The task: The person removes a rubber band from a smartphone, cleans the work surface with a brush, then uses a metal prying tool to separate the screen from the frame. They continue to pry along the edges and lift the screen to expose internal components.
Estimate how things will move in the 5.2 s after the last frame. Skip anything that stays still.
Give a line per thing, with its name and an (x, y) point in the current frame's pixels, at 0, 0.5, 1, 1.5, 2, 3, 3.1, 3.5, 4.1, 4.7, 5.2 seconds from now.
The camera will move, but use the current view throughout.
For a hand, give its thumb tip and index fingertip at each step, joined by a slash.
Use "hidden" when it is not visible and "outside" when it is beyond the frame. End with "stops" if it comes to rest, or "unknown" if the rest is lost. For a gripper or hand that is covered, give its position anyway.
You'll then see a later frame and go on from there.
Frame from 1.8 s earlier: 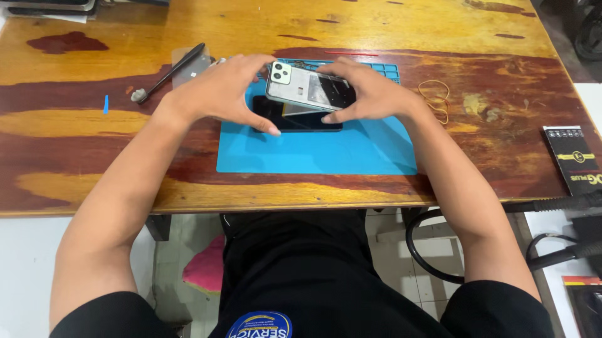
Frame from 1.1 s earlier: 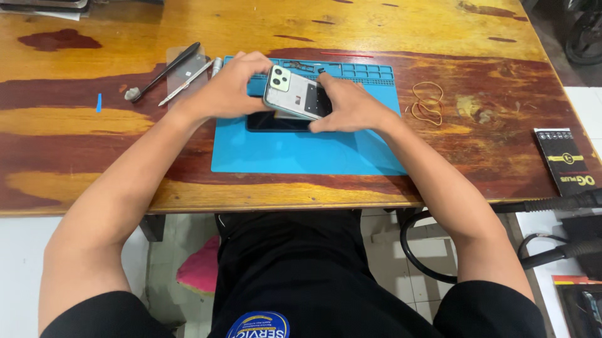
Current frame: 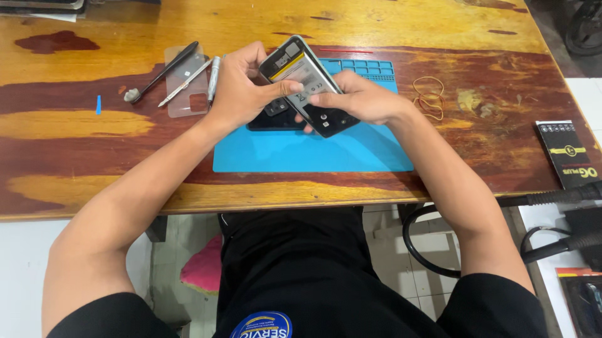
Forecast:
silver phone frame with battery: (309, 86) (279, 86) (199, 5) (193, 0) outside outside outside outside (280, 33) (294, 81) (292, 80)
black phone screen: (285, 119) (285, 119) (283, 102) (312, 62) (309, 54) (352, 40) (353, 43) (355, 46) (354, 24) stops
small black camera cover: (276, 107) (272, 103) (268, 99) hidden hidden (332, 34) (335, 40) (338, 47) (338, 43) stops
metal prying tool: (185, 83) (185, 83) (185, 83) (185, 83) (185, 83) (185, 83) (185, 83) (185, 83) (185, 83) (194, 31) (196, 39)
left hand: (298, 86)/(269, 77) (280, 81)/(287, 77) outside outside outside outside outside outside (277, 29)/(284, 31) (193, 45)/(190, 37) (199, 44)/(186, 38)
right hand: (311, 100)/(297, 102) (304, 90)/(286, 50) (279, 123)/(267, 92) (310, 70)/(310, 54) (311, 62)/(310, 45) (359, 47)/(339, 26) (361, 53)/(339, 30) (369, 60)/(341, 36) (296, 43)/(297, 48) (300, 73)/(306, 66) (297, 74)/(302, 64)

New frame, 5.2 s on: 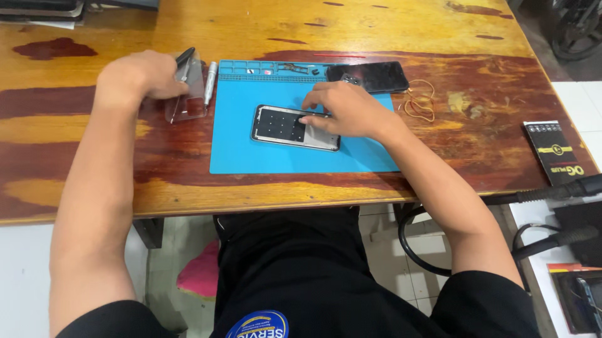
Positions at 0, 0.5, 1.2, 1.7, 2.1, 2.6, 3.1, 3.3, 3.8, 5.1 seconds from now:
silver phone frame with battery: (296, 128) (296, 128) (296, 128) (295, 123) (289, 121) (235, 57) (244, 60) (261, 76) (276, 56) (243, 46)
metal prying tool: (181, 92) (172, 95) (290, 82) (329, 38) (329, 36) (301, 62) (300, 61) (320, 36) (332, 26) (287, 102)
left hand: (184, 88)/(168, 81) (175, 109)/(170, 105) (284, 83)/(277, 72) (305, 142)/(301, 105) (299, 143)/(294, 101) (214, 18)/(255, 55) (229, 10)/(273, 57) (261, 28)/(285, 73) outside/(314, 36) (226, 3)/(258, 6)
right hand: (303, 123)/(307, 109) (311, 121)/(315, 110) (294, 97)/(296, 65) (329, 44)/(337, 54) (328, 41)/(334, 52) (298, 68)/(298, 72) (295, 73)/(299, 54) (297, 69)/(302, 40) (313, 41)/(307, 50) (277, 110)/(285, 90)

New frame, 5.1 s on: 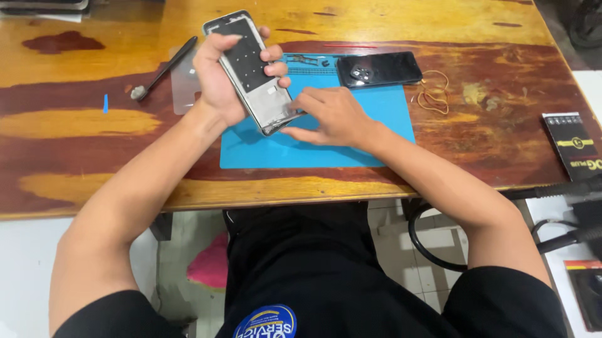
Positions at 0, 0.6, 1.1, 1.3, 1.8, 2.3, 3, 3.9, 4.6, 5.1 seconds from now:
silver phone frame with battery: (251, 73) (285, 107) (219, 66) (173, 60) (211, 42) (201, 52) (190, 48) (188, 44) (188, 39) (187, 27)
black-handled brush: (167, 68) (167, 68) (161, 94) (109, 85) (293, 79) (259, 98) (255, 102) (245, 139) (313, 82) (314, 58)
metal prying tool: (293, 116) (357, 21) (171, 77) (208, 76) (299, 73) (257, 98) (252, 101) (243, 135) hidden hidden
left hand: (233, 34)/(263, 33) (297, 96)/(311, 87) (210, 79)/(248, 70) (141, 43)/(190, 37) (218, 59)/(208, 42) (232, 71)/(181, 45) (220, 68)/(173, 42) (221, 66)/(168, 40) (222, 63)/(169, 37) (220, 52)/(165, 26)
right hand: (289, 131)/(295, 112) (336, 27)/(333, 40) (276, 84)/(288, 89) (224, 87)/(217, 82) (295, 78)/(301, 77) (266, 104)/(259, 93) (265, 114)/(253, 103) (262, 134)/(256, 125) (317, 100)/(306, 74) (311, 76)/(311, 57)

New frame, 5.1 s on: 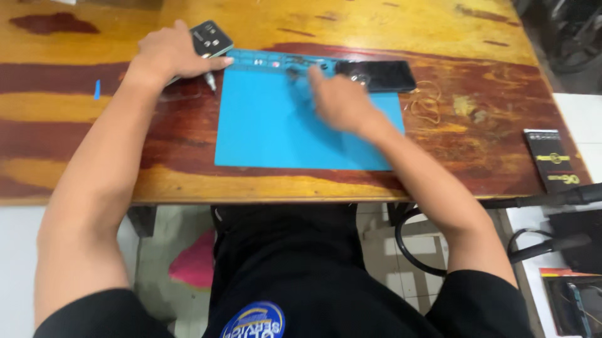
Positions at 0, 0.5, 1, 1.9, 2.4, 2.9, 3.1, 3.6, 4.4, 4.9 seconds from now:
silver phone frame with battery: (201, 43) (197, 38) (192, 34) (194, 31) (197, 30) (192, 24) (190, 21) (186, 12) (182, 6) (179, 3)
black-handled brush: (315, 83) (304, 79) (272, 92) (309, 73) (313, 65) (277, 113) (327, 59) (305, 74) (313, 76) (325, 49)
metal prying tool: hidden (299, 77) (269, 88) hidden hidden hidden hidden (299, 71) hidden hidden
left hand: (229, 67)/(179, 39) (223, 63)/(174, 36) (221, 59)/(171, 32) (224, 56)/(173, 28) (225, 54)/(175, 26) (222, 49)/(170, 22) (220, 47)/(169, 19) (216, 40)/(164, 11) (210, 36)/(158, 5) (208, 31)/(156, 4)
right hand: (311, 97)/(312, 80) (302, 84)/(301, 75) (281, 103)/(275, 94) (297, 69)/(320, 80) (299, 66)/(317, 74) (281, 109)/(300, 117) (312, 59)/(328, 68) (305, 79)/(324, 95) (305, 79)/(321, 87) (311, 51)/(326, 60)

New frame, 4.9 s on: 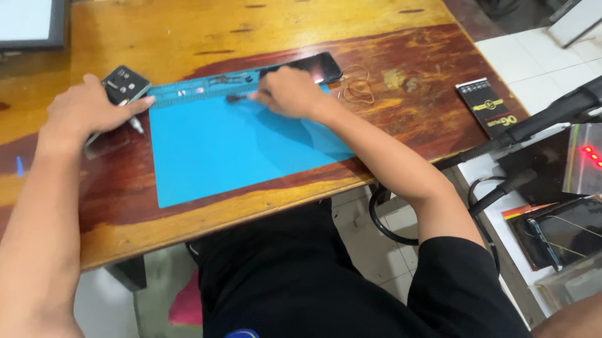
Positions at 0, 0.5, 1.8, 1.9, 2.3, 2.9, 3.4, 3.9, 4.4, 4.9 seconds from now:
silver phone frame with battery: (116, 90) (118, 89) (115, 81) (116, 81) (112, 77) (111, 74) stops
black-handled brush: (259, 96) (247, 98) (295, 100) (286, 86) (301, 81) (302, 80) (281, 98) (282, 81) (323, 64) (356, 63)
metal prying tool: hidden hidden (297, 99) (288, 81) (306, 76) (303, 78) (283, 96) (285, 76) (323, 61) (357, 61)
left hand: (151, 106)/(95, 96) (151, 104)/(96, 92) (150, 99)/(91, 79) (146, 97)/(97, 79) (144, 92)/(108, 77) (143, 94)/(86, 77) (144, 89)/(84, 71) (139, 89)/(100, 74) (138, 89)/(102, 75) (135, 84)/(106, 75)
right hand: (248, 102)/(264, 103) (251, 111)/(269, 117) (303, 98)/(320, 104) (293, 84)/(311, 96) (309, 75)/(328, 80) (307, 77)/(325, 80) (293, 93)/(306, 93) (295, 77)/(311, 80) (331, 62)/(343, 70) (355, 61)/(367, 66)

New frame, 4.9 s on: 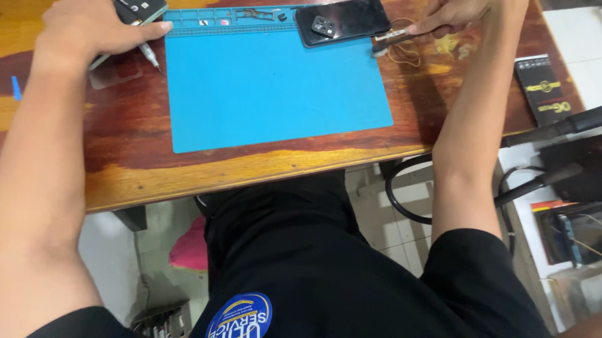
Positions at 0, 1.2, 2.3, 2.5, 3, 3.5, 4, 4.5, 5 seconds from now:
silver phone frame with battery: (130, 11) (126, 17) (117, 17) (115, 17) outside (116, 1) (206, 38) stops
black-handled brush: (407, 38) (330, 109) (408, 54) stops
metal prying tool: (403, 33) (334, 99) (408, 45) (392, 31) (360, 17) (356, 5) outside (361, 6) (362, 8)
right hand: (401, 33)/(412, 40) (352, 103)/(367, 116) (413, 45)/(425, 46) (393, 40)/(402, 41) (366, 19)/(374, 37) (365, 10)/(371, 24) outside/(360, 7) outside/(359, 7) (351, 24)/(354, 32)

